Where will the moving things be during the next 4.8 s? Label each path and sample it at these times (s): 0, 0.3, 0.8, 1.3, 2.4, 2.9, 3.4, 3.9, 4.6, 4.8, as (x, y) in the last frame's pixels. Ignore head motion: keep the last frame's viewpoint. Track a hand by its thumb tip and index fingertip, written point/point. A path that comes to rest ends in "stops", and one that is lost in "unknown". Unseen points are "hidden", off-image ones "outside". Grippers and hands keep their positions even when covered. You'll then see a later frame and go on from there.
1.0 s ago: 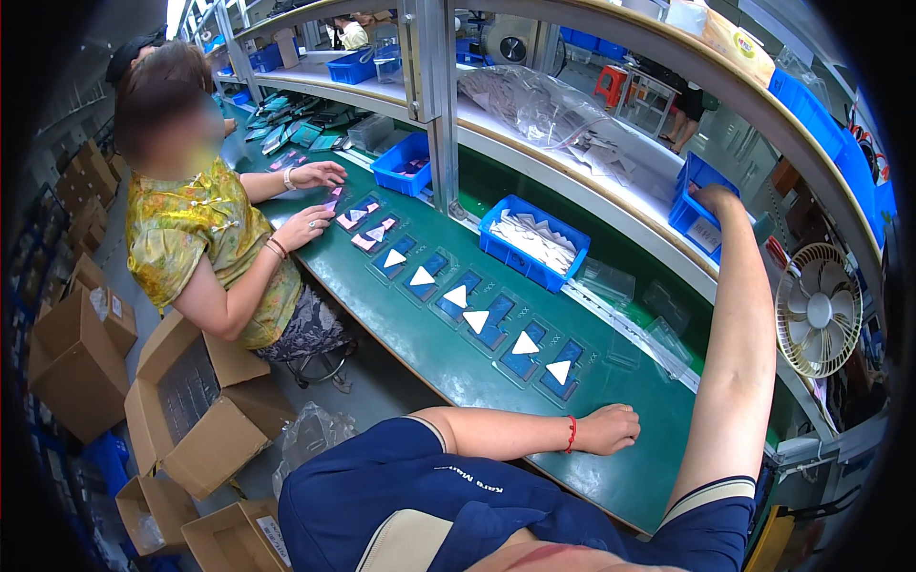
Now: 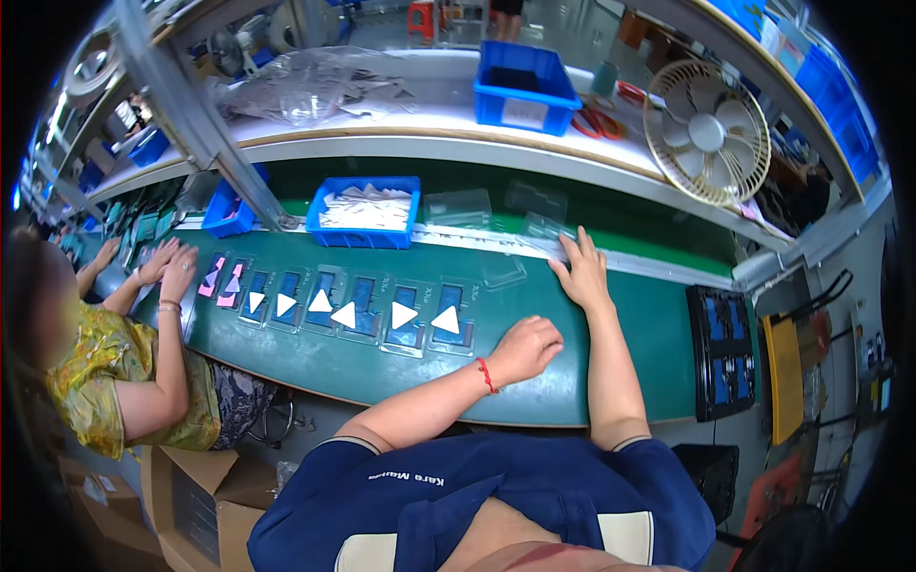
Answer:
clear plastic tray: (502, 272) (502, 272) (502, 272) (502, 272) (520, 305) (499, 301) stops
clear plastic tray: (547, 230) (553, 245) (556, 302) (626, 326) (660, 327) (637, 327) stops
clear plastic tray: hidden hidden hidden (566, 318) (601, 322) stops
stack of blue phone screens: (721, 382) (721, 382) (721, 382) (721, 382) (721, 382) (721, 382) (721, 382) (724, 358) (717, 314) (719, 316)
left hand: (558, 348)/(557, 345) (555, 346)/(554, 344) (546, 311)/(545, 312) (549, 322)/(550, 327) (524, 342)/(512, 332) (534, 369)/(544, 339) (531, 353)/(539, 325) (533, 353)/(538, 334) (547, 344)/(544, 340) (546, 342)/(543, 339)
right hand: (550, 266)/(567, 237) (556, 274)/(572, 251) (553, 337)/(571, 308) (555, 345)/(583, 310) (627, 324)/(652, 322) (697, 338)/(713, 333) (732, 358)/(744, 360) (707, 354)/(724, 359) (729, 284)/(745, 283) (725, 288)/(739, 284)

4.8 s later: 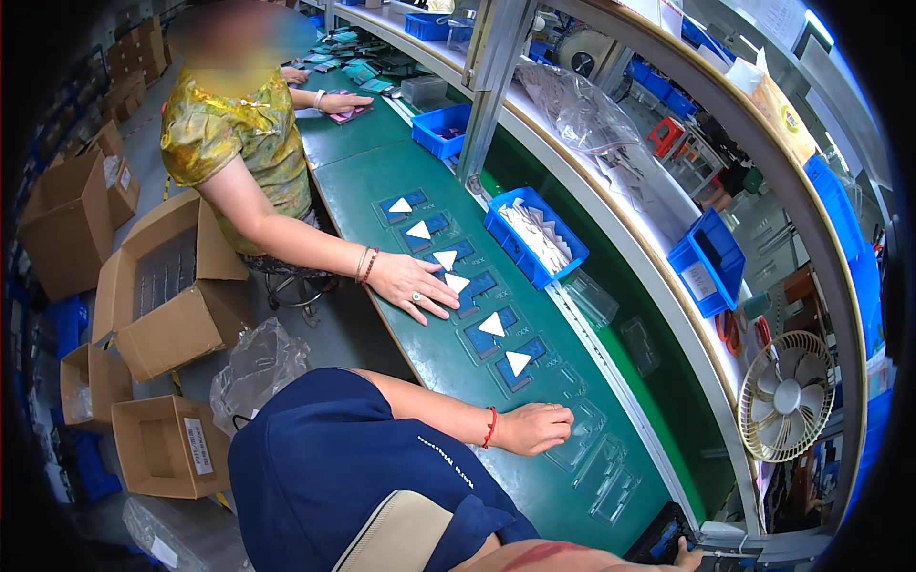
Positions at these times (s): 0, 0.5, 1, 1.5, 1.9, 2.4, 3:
stack of blue phone screens: (666, 543) (665, 534) (643, 502) (550, 417) (529, 383) (548, 398) (576, 417)
blue phone screen: hidden hidden hidden (540, 419) (547, 397) (561, 382) (561, 382)
left hand: (558, 443)/(560, 438) (558, 442)/(559, 438) (563, 477)/(582, 452) (528, 420)/(547, 414) (515, 397)/(532, 379) (524, 415)/(540, 389) (550, 428)/(564, 407)
right hand: (684, 531)/(695, 537) (671, 520)/(683, 527) (654, 485)/(661, 483) (542, 411)/(554, 395) (557, 382)/(569, 372) (549, 398)/(568, 384) (565, 423)/(576, 418)

